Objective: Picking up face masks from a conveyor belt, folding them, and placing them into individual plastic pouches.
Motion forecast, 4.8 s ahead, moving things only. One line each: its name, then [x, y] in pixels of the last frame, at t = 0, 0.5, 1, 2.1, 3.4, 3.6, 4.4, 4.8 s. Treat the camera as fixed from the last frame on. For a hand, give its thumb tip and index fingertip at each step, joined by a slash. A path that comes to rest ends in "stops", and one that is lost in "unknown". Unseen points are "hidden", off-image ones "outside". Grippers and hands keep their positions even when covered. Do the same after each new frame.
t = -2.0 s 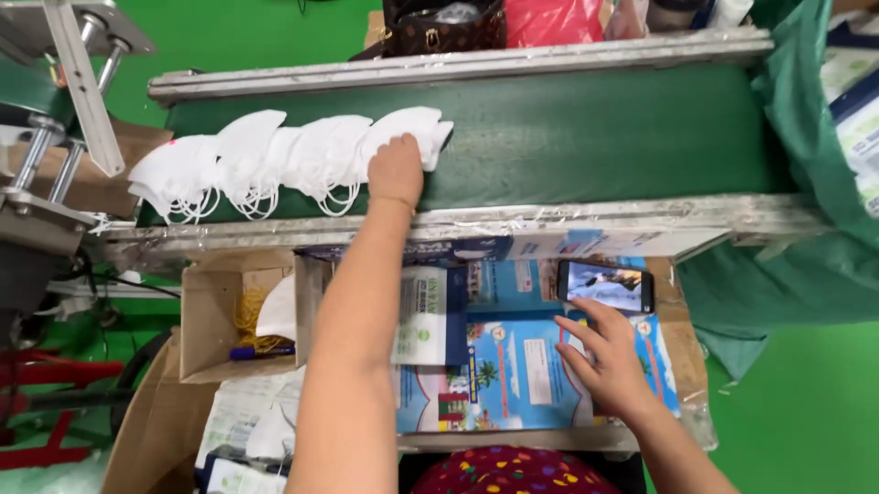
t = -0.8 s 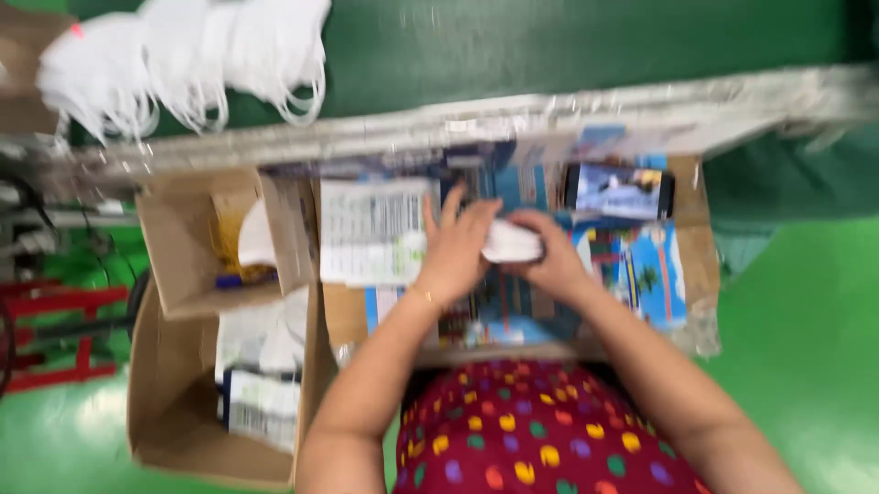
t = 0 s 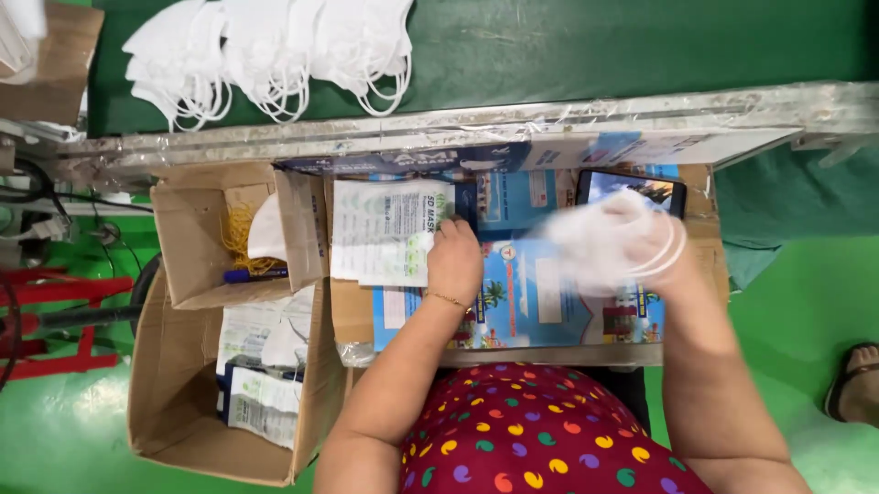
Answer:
stack of white face masks: [615, 244] [498, 264] [515, 243] hidden hidden hidden hidden hidden
stack of white face masks: [361, 41] [361, 41] [361, 41] [361, 41] [539, 273] [556, 265] [497, 272] [517, 244]
white and navy plastic pouch: [408, 231] [482, 220] [503, 316] outside hidden hidden hidden hidden
white and navy plastic pouch: hidden [409, 241] [409, 241] [409, 241] [409, 241] [409, 241] [453, 223] [433, 244]
left hand: [464, 244]/[458, 227] [487, 258]/[478, 253] [486, 242]/[477, 215] [453, 100]/[408, 35] [504, 258]/[523, 209] [473, 246]/[476, 214] [479, 250]/[466, 251] [492, 252]/[484, 254]
right hand: [613, 231]/[602, 226] [510, 259]/[513, 245] [516, 279]/[508, 257] [837, 151]/[815, 129] [519, 273]/[518, 244] [557, 274]/[539, 252] [512, 278]/[511, 259] [511, 255]/[515, 235]

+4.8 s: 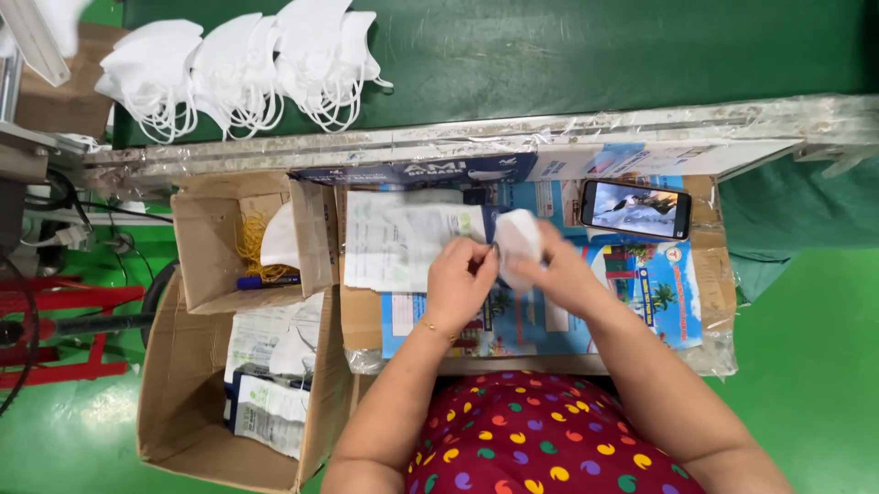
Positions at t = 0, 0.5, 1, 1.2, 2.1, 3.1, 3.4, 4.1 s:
stack of white face masks: [324, 58] [324, 58] [324, 58] [324, 58] [527, 246] [609, 315] [618, 332] [529, 293]
white and navy plastic pouch: [433, 236] [503, 299] [509, 292] [625, 177] hidden hidden hidden hidden
left hand: [496, 256]/[488, 258] [501, 262]/[492, 253] [512, 268]/[500, 267] [480, 177]/[467, 152] [501, 265]/[476, 198] [474, 248]/[472, 221] [469, 249]/[464, 228] [474, 247]/[462, 249]
right hand: [515, 259]/[519, 240] [525, 298]/[516, 283] [526, 271]/[520, 265] [694, 203]/[677, 177] [548, 266]/[557, 228] [580, 281]/[573, 267] [602, 304]/[587, 289] [524, 278]/[515, 262]

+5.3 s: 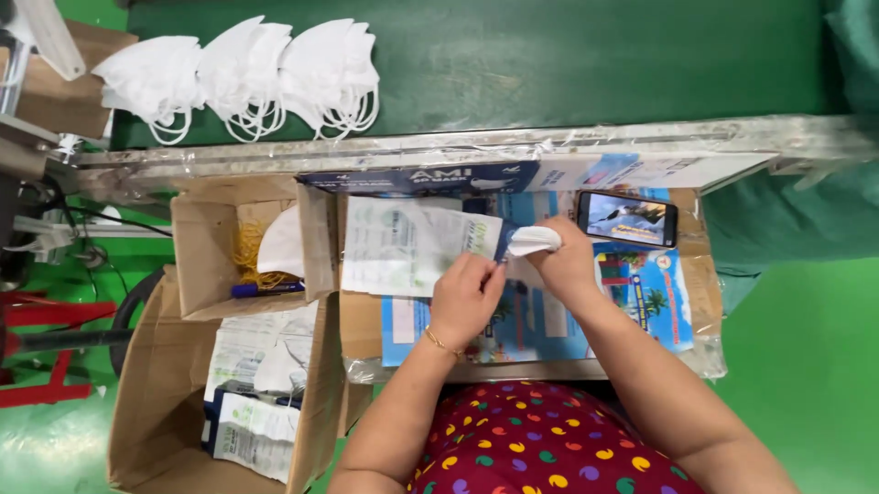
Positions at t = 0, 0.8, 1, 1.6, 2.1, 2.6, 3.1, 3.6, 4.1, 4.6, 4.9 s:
stack of white face masks: [533, 242] [525, 264] hidden hidden hidden hidden hidden hidden hidden hidden hidden
stack of white face masks: [330, 75] [330, 75] [330, 75] [330, 75] [411, 36] [536, 261] [550, 258] [536, 284] [616, 240] [521, 307] [524, 262]
white and navy plastic pouch: [442, 244] [500, 315] [510, 307] [519, 300] hidden hidden hidden hidden hidden hidden hidden
white and navy plastic pouch: hidden [414, 242] [414, 242] [414, 242] [414, 242] [414, 242] [414, 242] [414, 242] [414, 242] [436, 234] [464, 234]
left hand: [498, 269]/[487, 274] [497, 262]/[489, 256] [510, 268]/[504, 263] [508, 255]/[497, 252] [407, 91]/[399, 54] [507, 300]/[505, 225] [518, 286]/[540, 241] [511, 291]/[534, 250] [460, 259]/[452, 236] [484, 261]/[471, 260] [492, 275]/[484, 272]
right hand: [523, 248]/[531, 240] [531, 295]/[524, 276] [527, 314]/[521, 305] [560, 274]/[556, 266] [665, 222]/[652, 218] [529, 290]/[541, 243] [514, 292]/[520, 260] [527, 296]/[524, 268] [643, 261]/[638, 247] [544, 293]/[533, 278] [523, 256]/[528, 247]

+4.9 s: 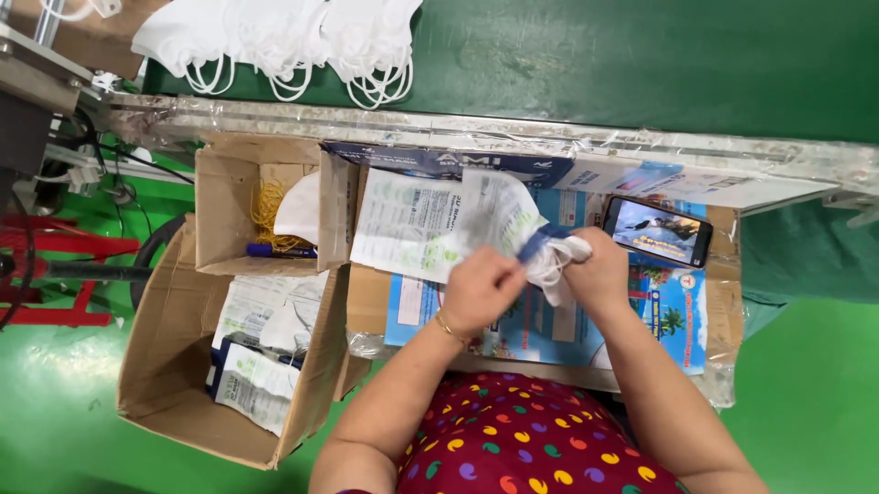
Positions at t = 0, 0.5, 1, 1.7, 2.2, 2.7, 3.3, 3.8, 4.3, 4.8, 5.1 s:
stack of white face masks: [371, 41] [371, 41] [371, 41] [371, 41] [371, 41] [493, 68] [577, 255] [580, 244] [557, 267] [552, 279] [548, 254]
single white face mask: hidden hidden hidden hidden hidden [401, 29] [474, 40] [544, 241] hidden hidden hidden
white and navy plastic pouch: [500, 224] [509, 304] [516, 311] [521, 306] [850, 98] hidden hidden hidden hidden hidden hidden
left hand: [517, 269]/[509, 265] [520, 254]/[512, 235] [521, 281]/[512, 272] [533, 273]/[529, 269] [470, 121]/[430, 54] [476, 133]/[475, 118] [511, 90]/[484, 45] [535, 238]/[542, 223] [540, 300]/[554, 213] [527, 272]/[552, 222] [526, 273]/[550, 221]
right hand: [549, 254]/[556, 245] [547, 289]/[542, 260] [548, 293]/[541, 266] [544, 279]/[540, 269] [849, 207]/[827, 162] [629, 236]/[625, 210] [596, 273]/[605, 245] [597, 270]/[603, 235] [559, 289]/[599, 243] [546, 289]/[566, 243] [539, 293]/[562, 244]

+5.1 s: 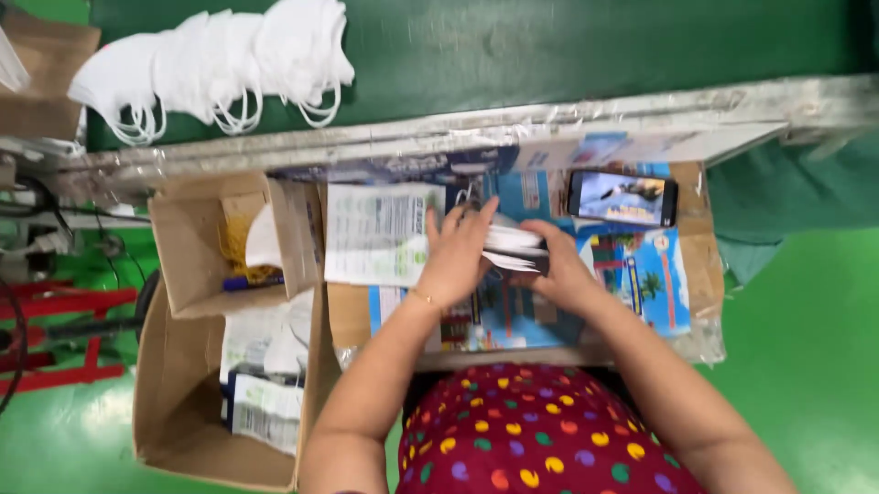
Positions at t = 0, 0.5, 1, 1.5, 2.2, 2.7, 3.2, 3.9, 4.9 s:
stack of white face masks: [512, 246] [526, 268] [723, 312] [499, 270] [520, 252] [506, 260] hidden hidden hidden
stack of white face masks: [302, 52] [302, 52] [302, 52] [302, 52] [302, 52] [302, 52] [302, 52] [361, 49] [514, 264]
white and navy plastic pouch: [390, 235] [390, 235] [390, 235] [375, 256] [432, 247] [518, 304] [516, 296] hidden hidden
left hand: [495, 268]/[506, 214] [482, 269]/[497, 229] [455, 249]/[448, 237] [436, 243]/[426, 237] [490, 265]/[483, 264] [477, 263]/[469, 252] [504, 279]/[499, 273] [360, 82]/[351, 52] [489, 283]/[504, 244]
right hand: [512, 286]/[526, 233] [548, 277]/[533, 257] [628, 259]/[625, 244] [512, 315]/[504, 299] [509, 251]/[517, 236] [512, 296]/[503, 273] [521, 281]/[513, 259] [665, 210]/[667, 190] [527, 279]/[516, 259]

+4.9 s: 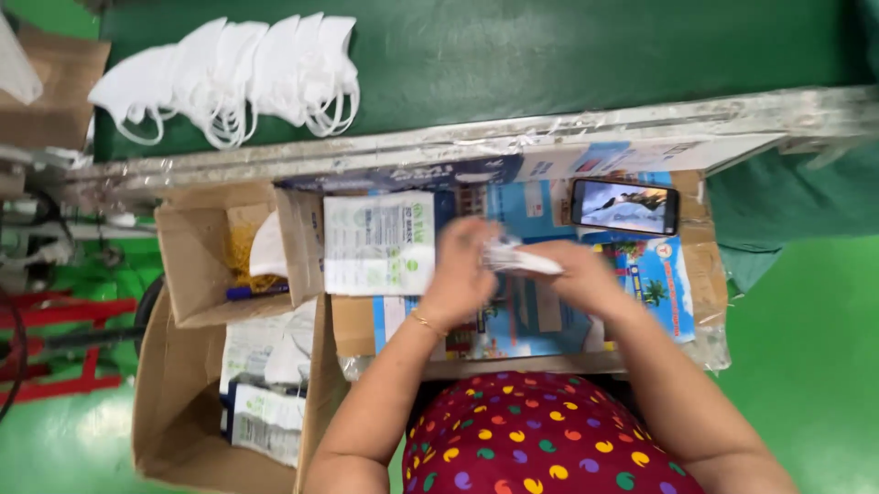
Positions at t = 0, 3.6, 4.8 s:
right hand: [531, 275]/[520, 255] [507, 252]/[501, 237] unknown

